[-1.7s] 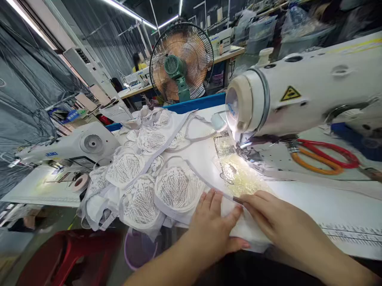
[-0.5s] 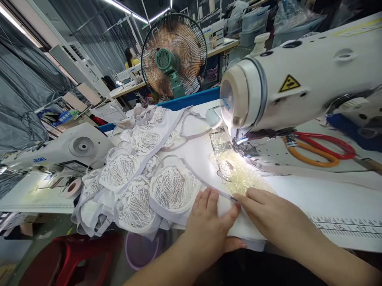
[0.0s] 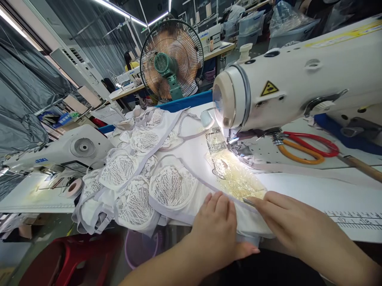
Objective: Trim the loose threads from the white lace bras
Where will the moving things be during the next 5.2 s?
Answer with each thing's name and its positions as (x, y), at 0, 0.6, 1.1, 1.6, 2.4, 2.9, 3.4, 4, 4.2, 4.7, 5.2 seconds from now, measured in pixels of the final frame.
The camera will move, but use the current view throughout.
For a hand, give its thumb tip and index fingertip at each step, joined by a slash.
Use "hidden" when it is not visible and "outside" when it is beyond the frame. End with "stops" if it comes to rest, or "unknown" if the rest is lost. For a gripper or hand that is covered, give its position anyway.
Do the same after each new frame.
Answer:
small metal blade: (235, 199) (246, 204) (245, 204) (275, 213) (275, 218) (271, 216) hidden hidden hidden hidden (277, 204)
left hand: (263, 256)/(234, 202) (267, 264)/(252, 210) (268, 265)/(254, 211) (274, 269)/(254, 212) (287, 278)/(273, 220) (279, 274)/(272, 219) (277, 275)/(272, 221) (277, 280)/(272, 224) (277, 281)/(273, 227) (272, 275)/(273, 225) (277, 283)/(270, 229)

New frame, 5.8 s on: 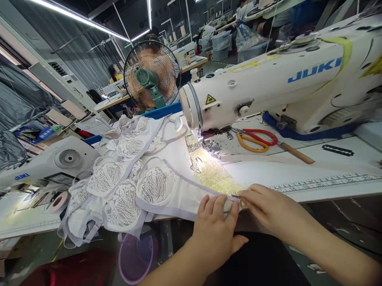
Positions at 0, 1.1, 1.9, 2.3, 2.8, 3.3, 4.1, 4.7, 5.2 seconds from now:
small metal blade: (235, 196) (233, 199) (228, 191) (230, 179) (232, 187) (232, 178) (237, 191) (236, 187) (240, 178)
left hand: (250, 241)/(238, 203) (247, 240)/(240, 204) (247, 246)/(240, 212) (245, 241)/(236, 204) (247, 243)/(237, 206) (245, 237)/(237, 206) (251, 240)/(237, 203) (251, 233)/(240, 201) (247, 232)/(241, 203)
right hand: (248, 198)/(240, 203) (243, 203)/(236, 204) (241, 200)/(237, 207) (234, 185)/(238, 192) (237, 196)/(241, 203) (237, 184)/(237, 190) (240, 199)/(243, 206) (241, 194)/(244, 201) (244, 182)/(247, 189)

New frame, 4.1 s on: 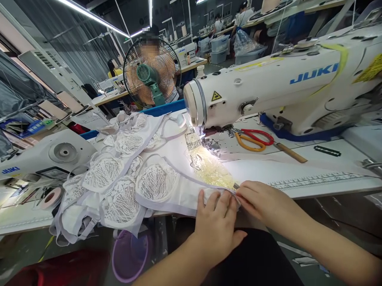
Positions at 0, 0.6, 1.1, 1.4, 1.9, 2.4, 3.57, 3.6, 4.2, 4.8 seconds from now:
small metal blade: (236, 187) (234, 183) (239, 174) (235, 168) (240, 190) (245, 190) (259, 160) (254, 164) (236, 177) (239, 177)
left hand: (250, 233)/(236, 199) (248, 227)/(238, 197) (244, 226)/(239, 199) (246, 229)/(239, 199) (250, 226)/(234, 193) (244, 223)/(238, 197) (242, 226)/(241, 201) (242, 226)/(240, 201) (240, 225)/(239, 200) (243, 231)/(238, 202)
right hand: (239, 195)/(242, 201) (240, 190)/(242, 197) (243, 179)/(245, 185) (242, 174)/(239, 179) (248, 197)/(248, 203) (258, 193)/(243, 184) (261, 168)/(262, 174) (258, 173)/(257, 178) (245, 182)/(244, 189) (249, 186)/(241, 186)

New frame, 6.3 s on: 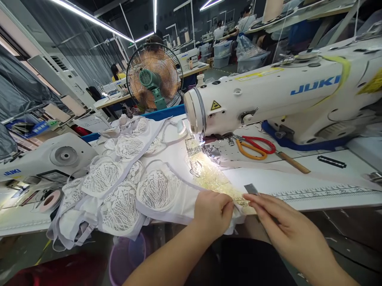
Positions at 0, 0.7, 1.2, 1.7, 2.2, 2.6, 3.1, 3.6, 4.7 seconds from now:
small metal blade: (251, 189) (245, 208) (235, 209) (233, 210) (232, 211) (235, 210) (231, 210) hidden (237, 191)
lavender elastic strip: hidden hidden hidden hidden hidden hidden hidden (226, 201) (216, 195)
left hand: (229, 203)/(233, 208) (226, 205)/(232, 212) (224, 206)/(230, 212) (223, 206)/(230, 210) (223, 205)/(228, 210) (223, 206)/(227, 211) (222, 206)/(226, 210) (217, 203)/(225, 191) (236, 223)/(240, 209)
right hand: (254, 209)/(243, 199) (244, 210)/(250, 225) (238, 210)/(247, 229) (237, 211)/(249, 229) (236, 214)/(245, 228) (238, 212)/(248, 228) (234, 213)/(245, 226) unknown

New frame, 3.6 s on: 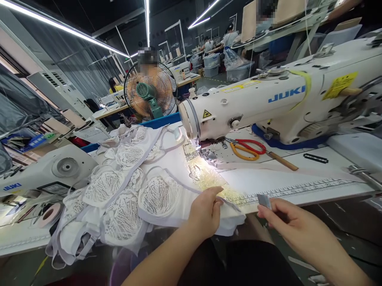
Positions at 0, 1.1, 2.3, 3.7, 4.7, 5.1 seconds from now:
white lace bra: (171, 200) (172, 201) (171, 205) (167, 208) (169, 213) (175, 212)
small metal blade: hidden (235, 191) hidden hidden (226, 183) (226, 187)
lavender elastic strip: (226, 202) (216, 197) hidden hidden hidden hidden
left hand: (218, 205)/(223, 192) (236, 223)/(240, 209) (199, 221)/(199, 207) (191, 240)/(186, 210) (132, 242)/(139, 217) (171, 235)/(178, 211)

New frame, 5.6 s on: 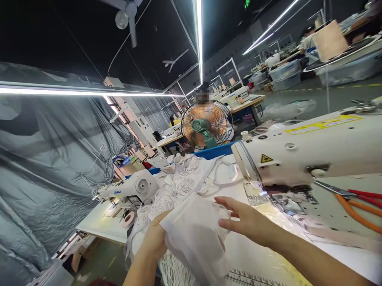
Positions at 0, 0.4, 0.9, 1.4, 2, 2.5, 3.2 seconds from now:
white lace bra: (194, 237) (215, 226) (239, 226) (238, 223) (235, 227) (235, 226) (233, 228)
left hand: (177, 218)/(180, 213) (197, 202)/(201, 202) (213, 196)/(219, 198) unknown
right hand: (218, 218)/(214, 200) (236, 211)/(229, 208) (250, 197)/(246, 204) (254, 207)/(251, 206) (261, 219)/(250, 207) (263, 219)/(250, 216) (260, 223)/(243, 214)

